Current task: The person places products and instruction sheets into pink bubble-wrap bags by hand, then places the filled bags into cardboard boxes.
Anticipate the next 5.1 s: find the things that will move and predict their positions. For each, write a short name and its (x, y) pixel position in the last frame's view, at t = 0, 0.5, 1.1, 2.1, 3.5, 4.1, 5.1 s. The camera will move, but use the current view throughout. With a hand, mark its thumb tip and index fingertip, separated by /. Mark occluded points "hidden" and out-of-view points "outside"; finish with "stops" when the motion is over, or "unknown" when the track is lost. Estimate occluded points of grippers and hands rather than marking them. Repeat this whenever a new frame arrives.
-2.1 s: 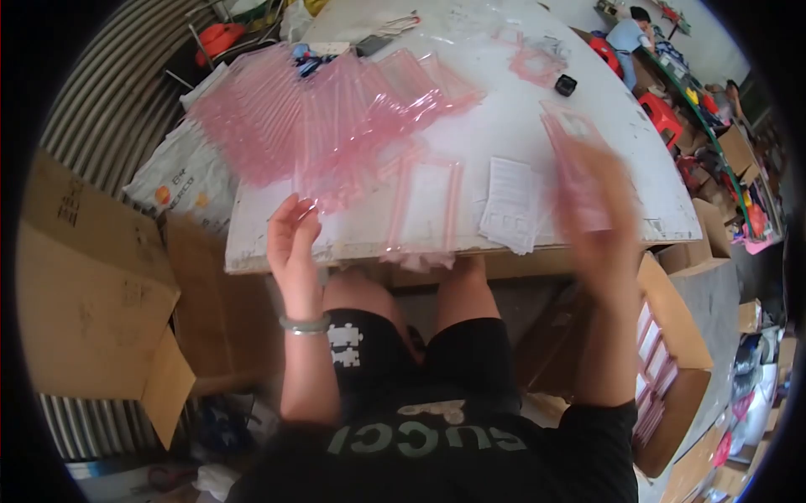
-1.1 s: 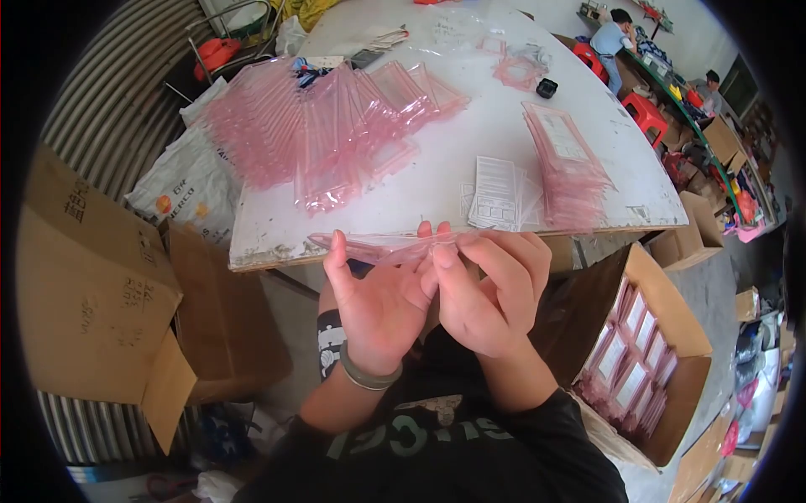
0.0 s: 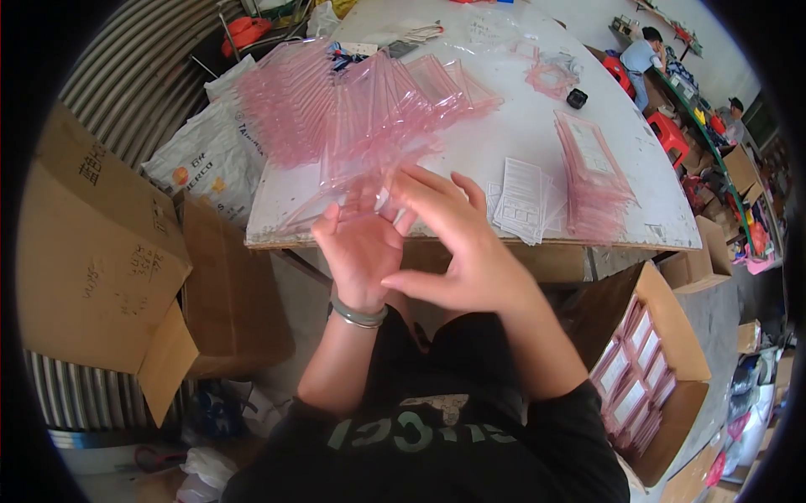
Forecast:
clear pink plastic pouch: (353, 205) (358, 224) (305, 197) (309, 205) (339, 231) (589, 149) (589, 149)
white instruction sheet: (521, 196) (521, 196) (518, 196) (416, 254) (338, 219) (589, 142) (589, 142)
left hand: (320, 205)/(359, 174) (313, 213)/(362, 162) (264, 199)/(327, 172) (258, 210)/(333, 177) (296, 238)/(355, 174) (331, 208)/(354, 190) (319, 220)/(332, 203)
right hand: (394, 282)/(394, 196) (381, 327)/(371, 220) (490, 233)/(509, 188) (472, 273)/(476, 254) (411, 277)/(398, 241) (626, 172)/(614, 148) (349, 128)/(370, 124)

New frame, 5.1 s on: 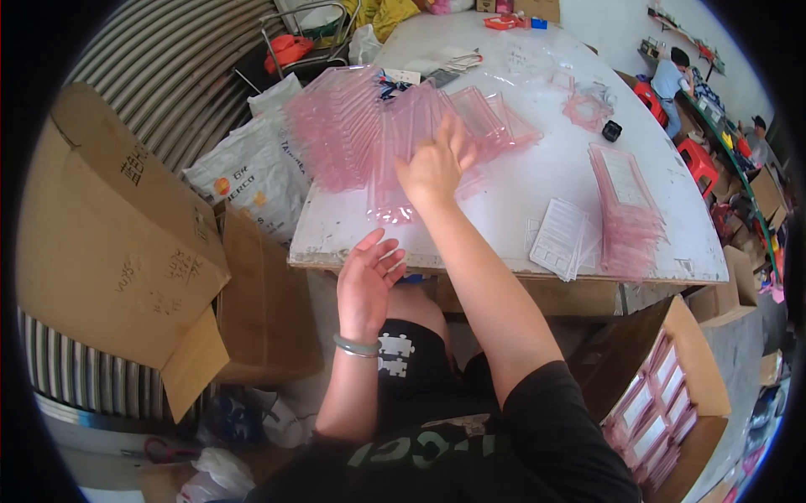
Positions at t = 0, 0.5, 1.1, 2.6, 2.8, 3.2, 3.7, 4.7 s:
clear pink plastic pouch: (418, 130) (383, 257) (353, 262) (355, 254) (386, 248) (360, 245) (363, 243) (368, 241)
white instruction sheet: (558, 236) (558, 236) (558, 236) (558, 236) (558, 236) (557, 235) (554, 240) (539, 294)
left hand: (367, 248)/(380, 232) (361, 284)/(406, 217) (315, 261)/(353, 233) (344, 271)/(379, 224) (367, 266)/(405, 220) (334, 243)/(378, 227) (330, 244)/(382, 229) (335, 241)/(394, 226)
right hand: (397, 159)/(417, 156) (440, 271)/(445, 270) (400, 300)/(406, 288) (384, 362)/(373, 282) (394, 340)/(386, 277) (549, 284)/(565, 247) (562, 276)/(560, 270) (582, 294)/(580, 276)

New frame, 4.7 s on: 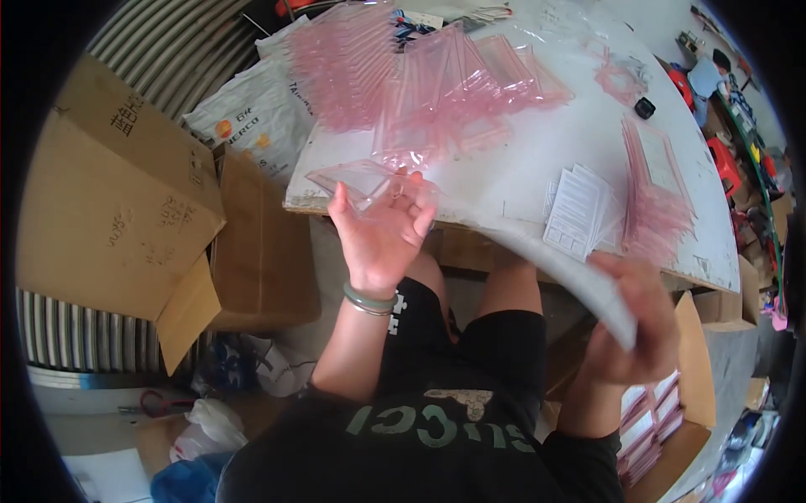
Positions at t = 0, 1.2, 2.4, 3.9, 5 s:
clear pink plastic pouch: (369, 186) (393, 203) (661, 165) stops
white instruction sheet: (560, 270) (400, 208) (660, 158) stops
left hand: (330, 185)/(400, 172) (339, 203)/(415, 159) (401, 189)/(415, 171) (283, 212)/(344, 181) (299, 231)/(342, 168)
right hand: (615, 283)/(619, 263) (483, 265)/(488, 257) (675, 190)/(685, 157) (386, 275)/(394, 249) (353, 331)/(360, 217)

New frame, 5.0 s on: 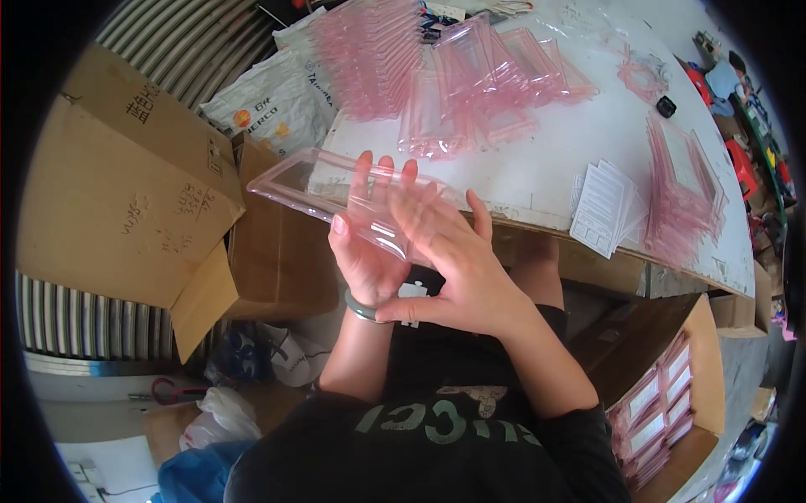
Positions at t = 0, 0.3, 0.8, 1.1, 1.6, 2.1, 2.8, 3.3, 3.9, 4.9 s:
clear pink plastic pouch: (353, 201) (358, 199) (330, 174) (353, 169) (355, 172) (372, 175) (389, 187) (390, 198) (400, 199) (684, 168)
white instruction sheet: (598, 209) (598, 209) (598, 209) (599, 210) (593, 210) (601, 234) (452, 249) (398, 204) (401, 190) (688, 162)
left hand: (329, 215)/(372, 154) (332, 215)/(386, 154) (306, 177)/(365, 152) (322, 172)/(386, 152) (322, 178)/(390, 158) (326, 178)/(396, 161) (337, 186)/(425, 159) (345, 200)/(434, 163) (352, 204)/(440, 161) (414, 188)/(463, 172)
right hand: (382, 321)/(393, 203) (389, 324)/(379, 230) (570, 246)/(589, 205) (595, 257)/(606, 230) (593, 252)/(600, 230) (640, 248)/(635, 230) (514, 279)/(517, 253) (473, 261)/(476, 246) (481, 262)/(485, 244) (722, 234)/(725, 210)

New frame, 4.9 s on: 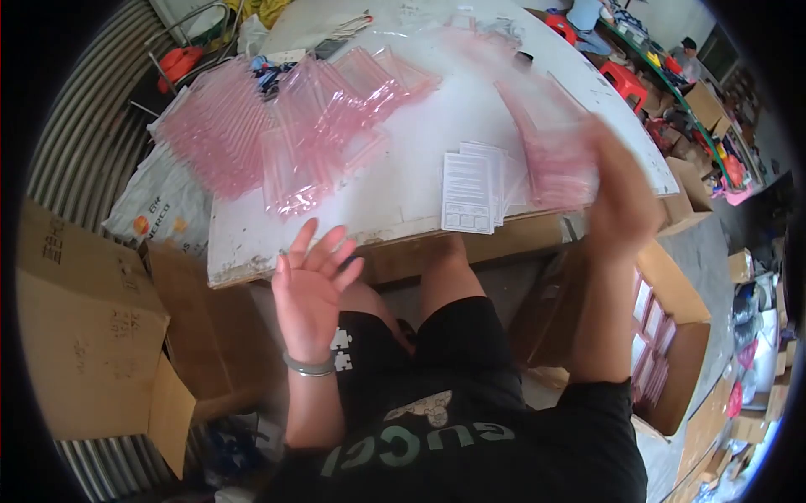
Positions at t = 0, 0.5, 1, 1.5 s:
clear pink plastic pouch: hidden (290, 165) (273, 158) (259, 275)
left hand: (272, 259)/(316, 221) (266, 247)/(274, 222) (286, 180)/(262, 175) (252, 309)/(268, 283)
right hand: (594, 160)/(587, 136) (612, 204)/(611, 184) (450, 280)/(444, 268) (330, 319)/(315, 294)

